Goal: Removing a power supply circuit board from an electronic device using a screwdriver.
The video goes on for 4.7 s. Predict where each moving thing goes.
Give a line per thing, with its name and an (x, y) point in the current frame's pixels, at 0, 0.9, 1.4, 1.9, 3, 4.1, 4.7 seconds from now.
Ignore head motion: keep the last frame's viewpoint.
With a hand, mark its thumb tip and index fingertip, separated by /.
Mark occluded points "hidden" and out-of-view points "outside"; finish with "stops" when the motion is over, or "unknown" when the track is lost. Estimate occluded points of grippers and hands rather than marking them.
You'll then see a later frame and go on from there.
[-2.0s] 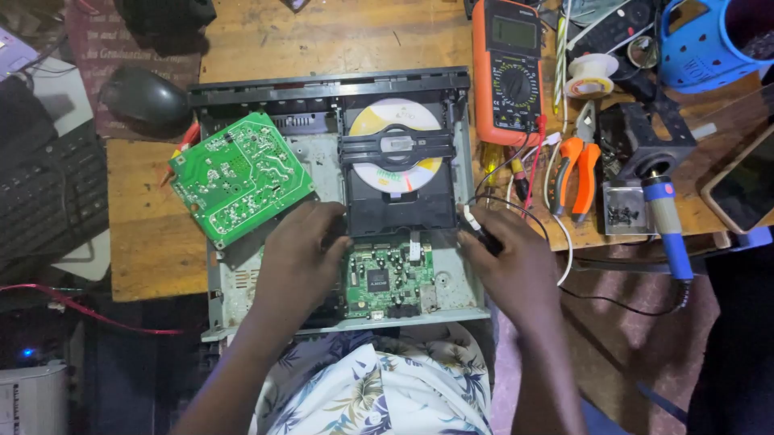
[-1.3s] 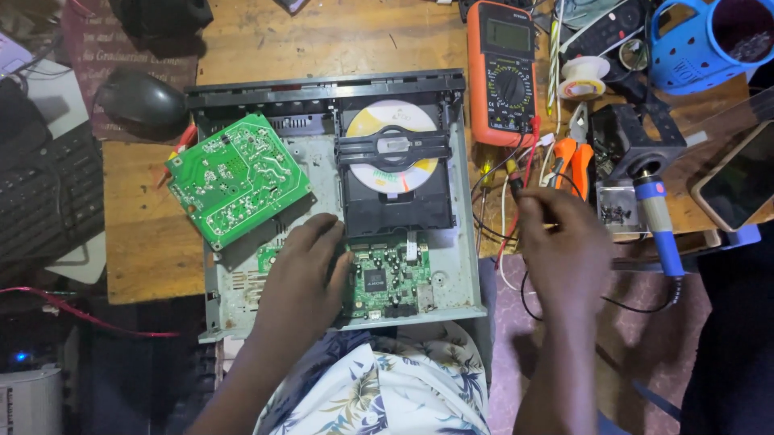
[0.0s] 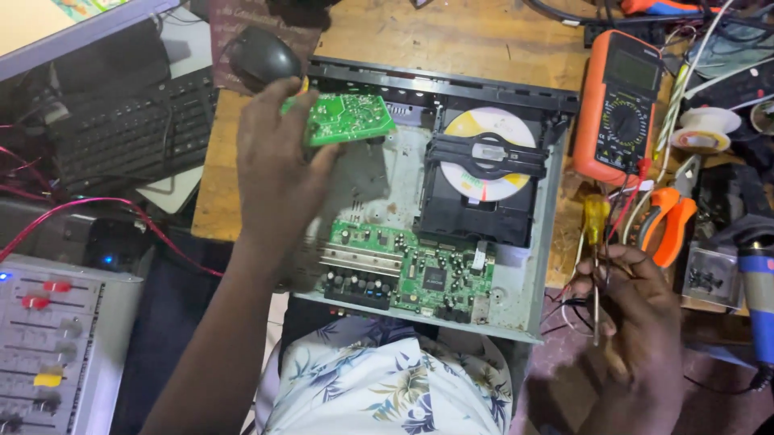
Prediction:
power supply circuit board (green underside, yellow top): (339, 118) (328, 140) stops
yellow-handled screwdriver: (595, 232) (752, 342) (660, 286) (619, 258) (508, 211) (425, 202) (447, 219)
left hand: (339, 141)/(317, 94) (396, 211)/(403, 168) (395, 177)/(411, 165) (403, 223)/(411, 229) (420, 225)/(413, 226) (416, 221)/(406, 222) (360, 189)/(380, 183)
right hand: (606, 269)/(607, 255) (722, 285)/(730, 270) (614, 280)/(627, 239) (578, 251)/(582, 219) (473, 209)/(479, 183) (414, 215)/(406, 207) (428, 217)/(422, 210)

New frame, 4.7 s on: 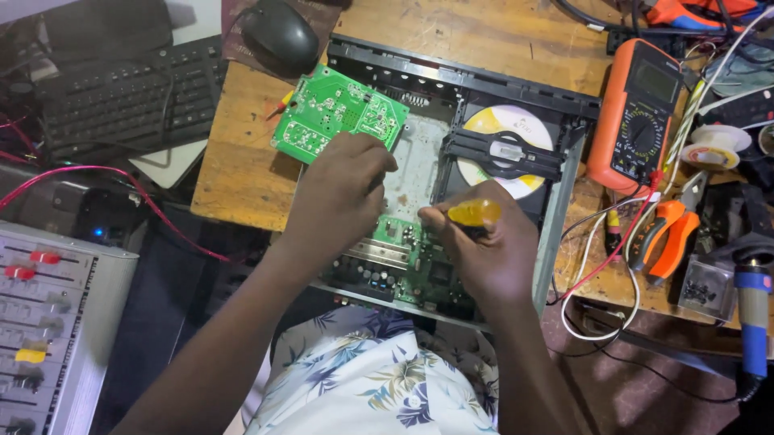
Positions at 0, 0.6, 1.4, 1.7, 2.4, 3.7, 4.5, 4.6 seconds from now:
yellow-handled screwdriver: (466, 214) (464, 194) (462, 197) (467, 200) (535, 198) (661, 221) (629, 234) (624, 231)
left hand: (373, 177)/(394, 172) (395, 166)/(394, 167) (413, 217)/(417, 210) (411, 216)/(418, 208) (416, 215)/(423, 207) (557, 242)/(557, 241) (559, 243)/(558, 243) (563, 245)/(561, 245)
right hand: (446, 211)/(439, 203) (445, 211)/(435, 199) (432, 207)/(437, 204) (443, 212)/(429, 202) (465, 207)/(473, 201) (602, 230)/(616, 233) (580, 234)/(597, 238) (578, 230)/(592, 237)

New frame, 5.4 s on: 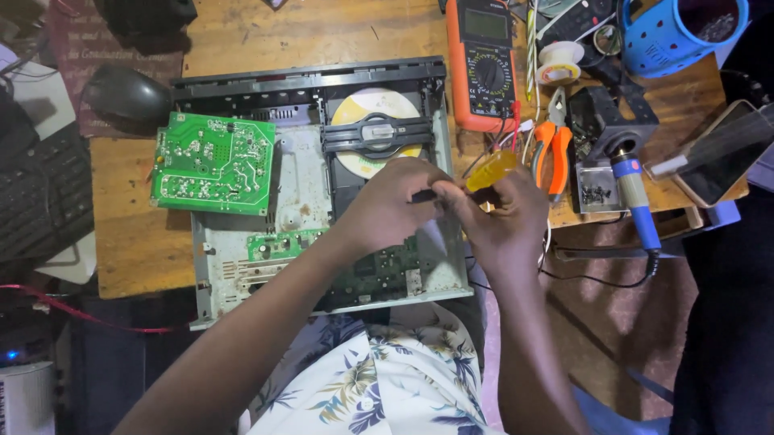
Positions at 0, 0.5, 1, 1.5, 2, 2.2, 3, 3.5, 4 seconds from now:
yellow-handled screwdriver: (485, 175) (465, 166) (471, 171) (487, 183) (487, 188) (505, 175) (486, 155) (464, 136) (286, 64)
left hand: (454, 202)/(447, 208) (452, 204)/(451, 207) (447, 197)/(441, 208) (306, 149)/(312, 134) (274, 203)/(272, 193) (281, 194)/(275, 190) (350, 213)/(356, 199) (339, 213)/(334, 199) (303, 138)/(305, 126)
right hand: (439, 185)/(464, 181) (446, 192)/(451, 179) (447, 189)/(450, 182) (445, 200)/(459, 188) (440, 205)/(463, 194) (451, 196)/(468, 187) (425, 172)/(423, 168) (395, 166)/(399, 159) (270, 110)/(270, 101)

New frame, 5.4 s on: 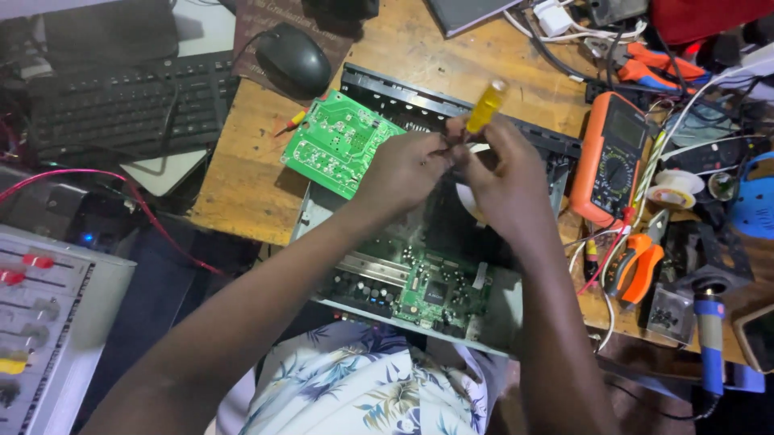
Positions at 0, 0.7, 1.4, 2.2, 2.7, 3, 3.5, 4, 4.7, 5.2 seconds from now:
power supply circuit board (green underside, yellow top): (341, 145) (326, 140) (321, 170) (329, 176) stops
yellow-handled screwdriver: (480, 115) (485, 125) (501, 126) (484, 127) (685, 246) (696, 272) outside (703, 157) (652, 177) (643, 178)
left hand: (446, 156)/(451, 153) (397, 162)/(416, 129) (404, 143)/(405, 141) (435, 165)/(446, 158) (529, 247)/(530, 233) (554, 254)/(555, 246) (591, 240)/(589, 226) (576, 202)/(580, 198) (570, 197)/(572, 199) (606, 202)/(607, 202)
right hand: (457, 151)/(458, 130) (455, 152)/(457, 148) (452, 161)/(455, 141) (453, 162)/(454, 155) (606, 237)/(601, 229) (627, 256)/(624, 246) (684, 226)/(682, 214) (638, 186)/(637, 172) (604, 195)/(611, 182) (605, 191)/(613, 189)

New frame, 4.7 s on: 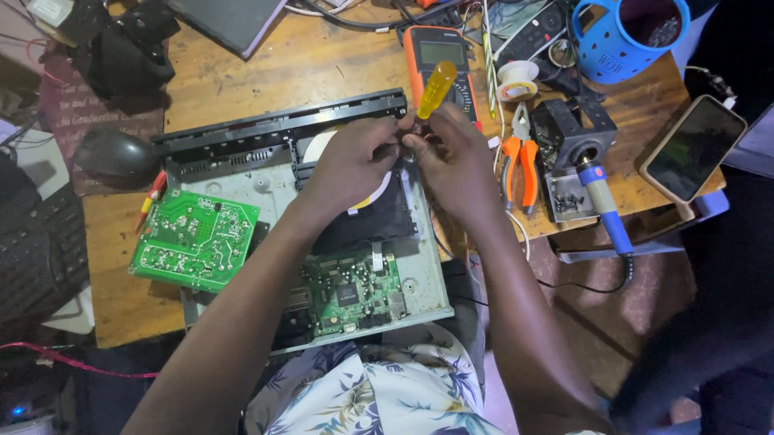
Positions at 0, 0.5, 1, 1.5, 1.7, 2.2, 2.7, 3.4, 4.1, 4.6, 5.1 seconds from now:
power supply circuit board (green underside, yellow top): (195, 239) (195, 239) (195, 239) (195, 239) (195, 239) (195, 239) (195, 239) (195, 239) (195, 239) (204, 244) (212, 264)
yellow-handled screwdriver: (432, 98) (415, 106) (408, 105) (411, 109) (408, 110) (410, 113) (412, 115) (449, 152) (399, 223) (374, 259) (352, 252)
left hand: (393, 149)/(400, 149) (407, 142)/(408, 141) (402, 149)/(403, 157) (399, 154)/(396, 163) (403, 154)/(392, 165) (383, 161)/(399, 158) (408, 163)/(412, 156) (311, 162)/(317, 165) (299, 286)/(312, 258) (153, 260)/(100, 237) (166, 280)/(121, 289)
right hand: (404, 135)/(402, 122) (395, 134)/(397, 129) (387, 138)/(405, 138) (379, 143)/(393, 132) (389, 138)/(407, 139) (385, 128)/(413, 148) (377, 103)/(404, 115) (422, 140)/(433, 118) (361, 270)/(331, 241) (355, 267)/(339, 240) (334, 260)/(319, 244)

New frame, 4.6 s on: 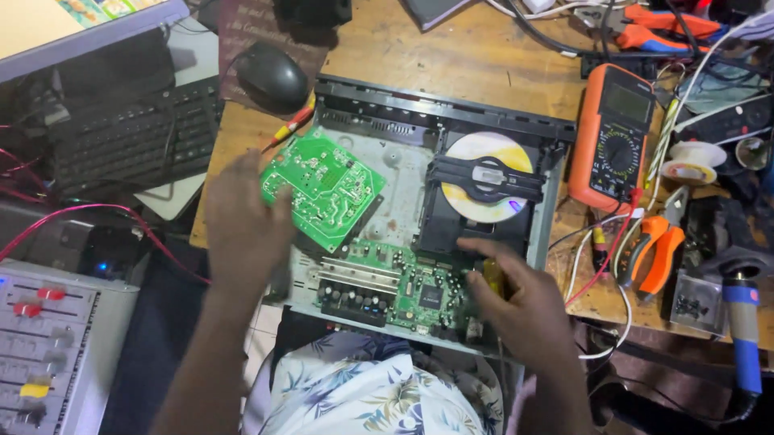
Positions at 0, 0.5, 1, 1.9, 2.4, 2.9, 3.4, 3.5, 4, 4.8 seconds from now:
power supply circuit board (green underside, yellow top): (319, 190) (333, 217) (367, 267) (370, 273) (376, 270) (461, 233) (473, 236) (466, 233) (443, 230) (350, 185)
yellow-handled screwdriver: (495, 280) (486, 267) (439, 287) (428, 286) hidden hidden hidden hidden hidden hidden
left hand: (288, 190)/(255, 150) (313, 219)/(284, 214) (349, 340)/(353, 342) (379, 150)/(377, 161) (293, 135)/(277, 130) (305, 177)/(304, 185) (330, 203)/(335, 208) (339, 202)/(344, 211) (307, 184)/(305, 192) (270, 172)/(281, 157)
right hand: (473, 280)/(462, 245) (465, 267)/(452, 244) (412, 289)/(410, 253) (404, 285)/(405, 265) (397, 283)/(396, 283) (497, 258)/(496, 250) (511, 259)/(508, 249) (503, 259)/(501, 247) (477, 252)/(480, 244) (371, 209)/(369, 199)

